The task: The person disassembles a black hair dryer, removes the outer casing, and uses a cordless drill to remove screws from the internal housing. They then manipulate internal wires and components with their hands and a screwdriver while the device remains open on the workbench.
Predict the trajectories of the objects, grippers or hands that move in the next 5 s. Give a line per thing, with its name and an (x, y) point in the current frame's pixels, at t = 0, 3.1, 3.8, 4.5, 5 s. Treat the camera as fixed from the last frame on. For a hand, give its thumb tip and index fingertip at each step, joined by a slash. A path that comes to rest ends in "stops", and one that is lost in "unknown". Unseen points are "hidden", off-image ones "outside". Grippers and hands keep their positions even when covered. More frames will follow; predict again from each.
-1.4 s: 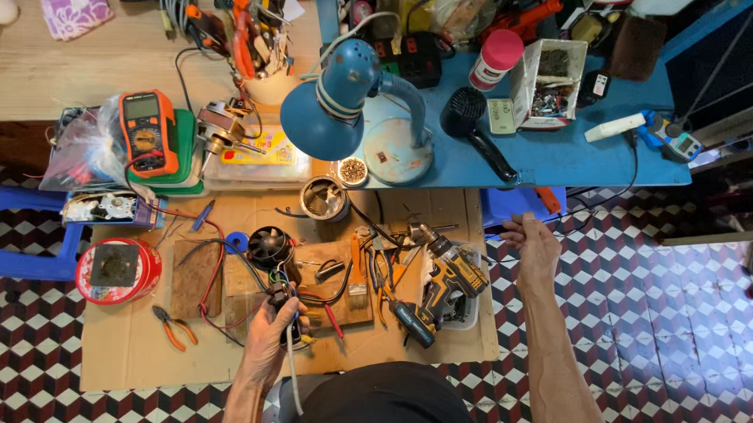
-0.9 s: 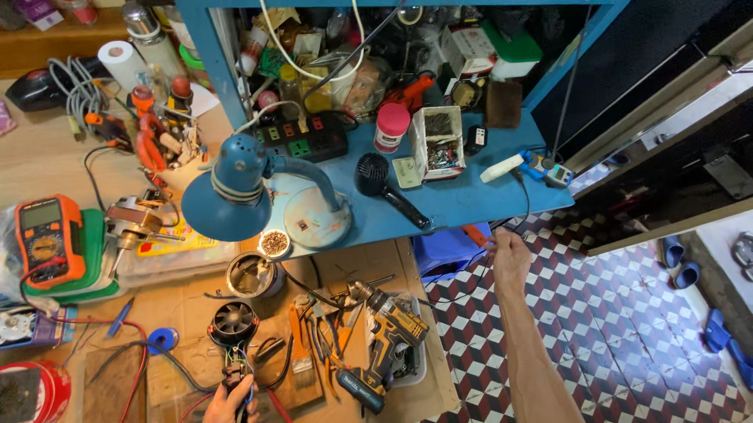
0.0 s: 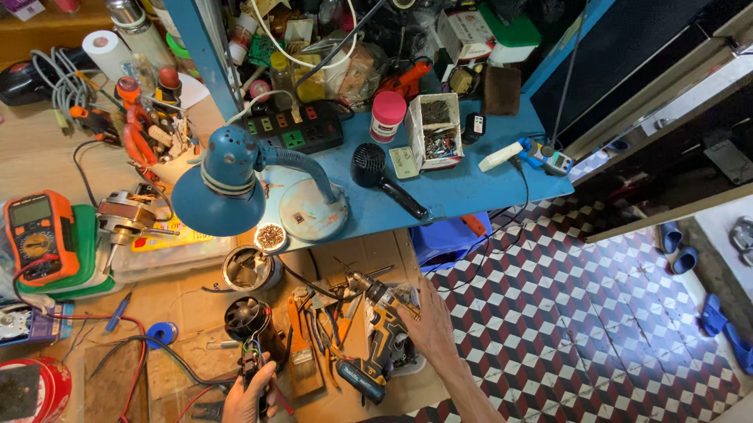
black hair dryer with opened handle: (248, 329) (236, 380) (209, 253) (261, 262) (193, 313)
orange soldering gun: (473, 223) hidden (424, 366) outside (326, 363)
left hand: (270, 363)/(267, 353) (289, 411)/(282, 416) (242, 295)/(242, 287) (272, 284)/(255, 261) (200, 344)/(178, 318)
right hand: (402, 310)/(425, 277) (537, 261)/(546, 258) (411, 338)/(425, 329) (390, 402)/(412, 385) (322, 383)/(325, 388)

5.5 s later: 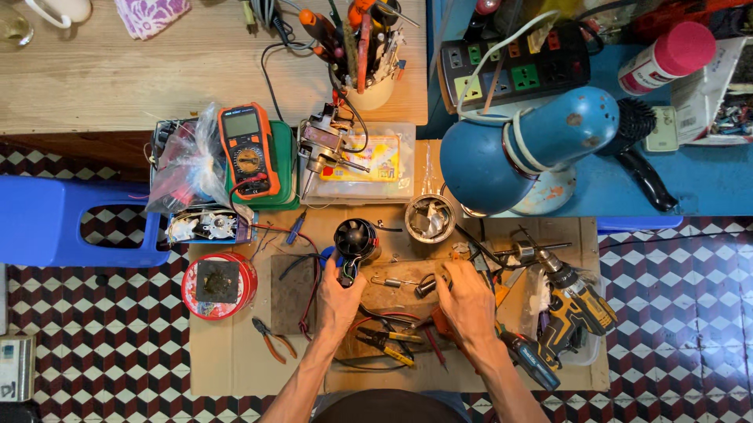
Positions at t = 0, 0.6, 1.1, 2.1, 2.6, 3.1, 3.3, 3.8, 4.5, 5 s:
round tin can of small parts: (429, 220) (429, 220) (429, 220) (429, 220) (417, 235) (415, 227) (414, 223) (421, 240) stops
left hand: (360, 274)/(341, 256) (352, 275)/(332, 254) (349, 275)/(332, 252) (345, 270)/(330, 255) (348, 273)/(323, 259) (362, 262)/(340, 239) (394, 262)/(385, 231) (191, 215)/(197, 217) (322, 260)/(314, 247) (404, 256)/(416, 263)
right hand: (441, 280)/(446, 267) (428, 253)/(431, 245) (430, 242)/(431, 234) (429, 248)/(428, 236) (437, 250)/(441, 232) (435, 221)/(447, 232) (426, 234)/(426, 234) (368, 270)/(379, 249) (423, 244)/(431, 237) (434, 273)/(429, 258)

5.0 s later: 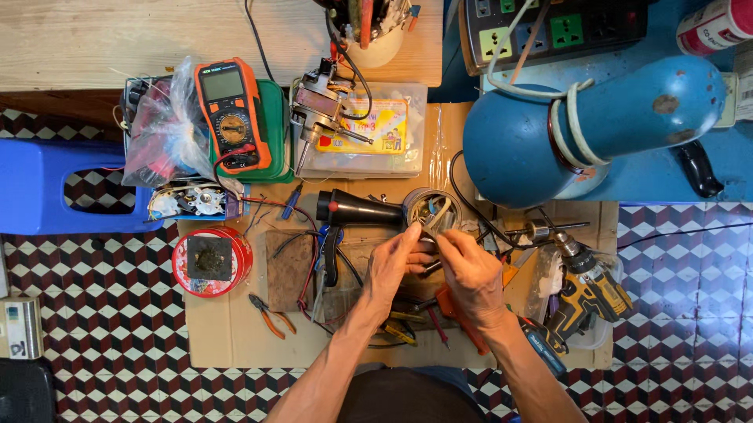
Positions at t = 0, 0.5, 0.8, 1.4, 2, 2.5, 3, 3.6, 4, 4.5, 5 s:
small grey flat sheet: (428, 231) (432, 236) (428, 247) (430, 275) (487, 301) hidden hidden hidden hidden hidden hidden
shiny flat piece and wooden stick bunch: hidden hidden (434, 215) (434, 215) (434, 215) (434, 215) (431, 210) (397, 217) (395, 217) (402, 210) (403, 209)
left hand: (414, 232)/(426, 238) (418, 238)/(422, 229) (417, 244)/(419, 237) (422, 273)/(422, 267) (447, 301)/(451, 298) (406, 262)/(403, 253) (436, 219)/(425, 206) (389, 216)/(391, 215) (389, 218)/(391, 218) (393, 210)/(397, 211) (394, 211)/(397, 212)
right hand: (446, 251)/(441, 236) (464, 236)/(455, 230) (441, 237)/(437, 226) (438, 285)/(434, 274) (504, 312)/(499, 307) (575, 318)/(584, 316) (549, 322)/(553, 315) (458, 231)/(458, 221) (464, 220)/(465, 213) (440, 227)/(439, 227) (442, 227)/(446, 223)

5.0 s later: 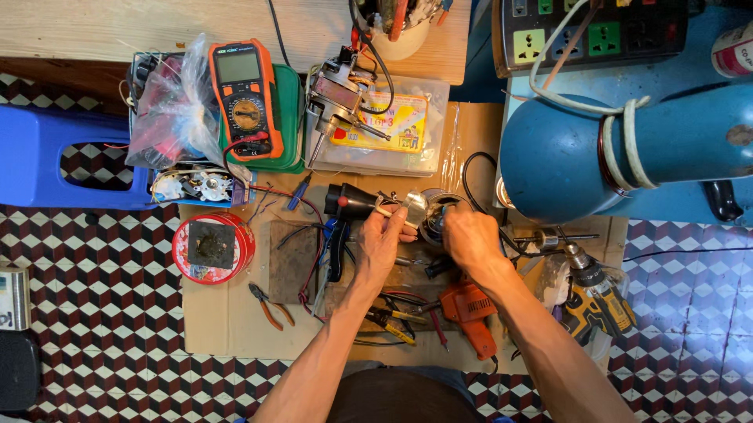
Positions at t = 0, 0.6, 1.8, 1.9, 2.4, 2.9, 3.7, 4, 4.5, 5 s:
small white ribbed block: hidden (472, 235) (479, 253) (481, 254) (477, 260) (479, 265) (482, 275) (484, 270) (486, 262) hidden
small round beige disc: hidden hidden hidden hidden hidden hidden (451, 230) (460, 253) (460, 248) (469, 254)
left hand: (402, 210)/(404, 211) (403, 205)/(405, 205) (430, 222)/(437, 221) (425, 225)/(434, 222) (433, 222)/(435, 219) (429, 218)/(435, 212) (448, 241)/(443, 222) (455, 265)/(452, 242) (454, 265)/(448, 232) (459, 268)/(466, 248)
right hand: (448, 229)/(452, 225) (483, 238)/(474, 224) (492, 257)/(477, 240) (493, 258)/(478, 240) (490, 262)/(475, 246) (493, 267)/(478, 254) (494, 258)/(483, 260) (479, 258)/(465, 255) (478, 258)/(470, 248) (479, 256)/(471, 246)

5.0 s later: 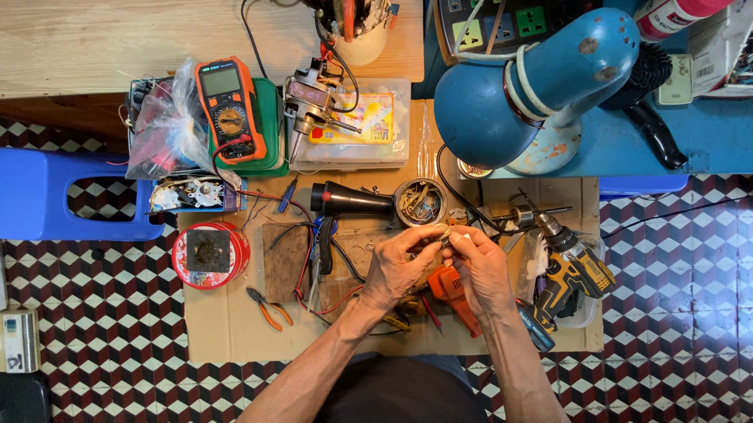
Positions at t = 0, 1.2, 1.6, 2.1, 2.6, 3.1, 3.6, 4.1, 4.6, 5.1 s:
small white ribbed block: hidden hidden hidden hidden hidden (422, 231) (418, 238) (412, 237) (403, 235) (340, 225)
small round beige disc: (446, 234) (435, 231) (435, 217) (435, 218) (432, 219) (223, 189) (191, 181) (174, 171) (87, 111) (216, 202)
left hand: (437, 246)/(441, 226) (430, 228)/(434, 225) (431, 230)/(431, 221) (431, 233)/(430, 223) (421, 225)/(425, 219) (230, 199)/(230, 196) (196, 188)/(199, 182) (209, 190)/(201, 180) (107, 116)/(102, 114) (266, 219)/(261, 217)
right hand: (457, 235)/(449, 228) (451, 232)/(443, 228) (454, 227)/(443, 222) (447, 228)/(439, 223) (443, 227)/(440, 224) (419, 228)/(416, 222) (416, 241)/(416, 228) (411, 238)/(410, 228) (392, 229)/(395, 217) (361, 203)/(343, 218)

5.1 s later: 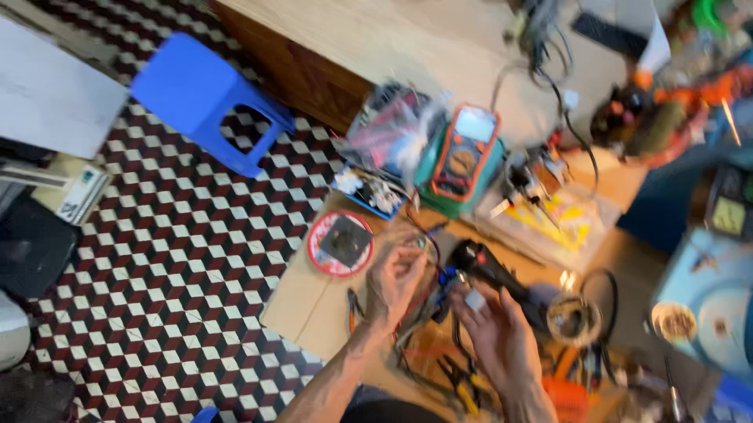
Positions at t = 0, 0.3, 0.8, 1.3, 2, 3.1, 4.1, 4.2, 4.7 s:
round tin can of small parts: (567, 318) (567, 318) (567, 318) (567, 318) (567, 318) (567, 318) (557, 335) (562, 335) (546, 327)
small white ribbed block: (474, 301) (480, 306) (459, 289) (351, 175) (348, 185) hidden hidden hidden hidden
small round beige disc: (420, 243) (452, 296) hidden hidden hidden (365, 196) stops
left hand: (426, 266)/(421, 260) (438, 301)/(436, 280) (461, 303)/(447, 281) (360, 178)/(350, 170) (365, 184)/(346, 165) (516, 331)/(523, 306) (513, 346)/(517, 294) (517, 344)/(528, 297) (518, 316)/(515, 290)
right hand: (509, 296)/(478, 295) (520, 303)/(479, 287) (504, 293)/(460, 277) (490, 313)/(479, 304) (495, 369)/(486, 354) (537, 396)/(520, 385) (530, 350)/(532, 315) (526, 343)/(527, 307) (526, 347)/(522, 325)

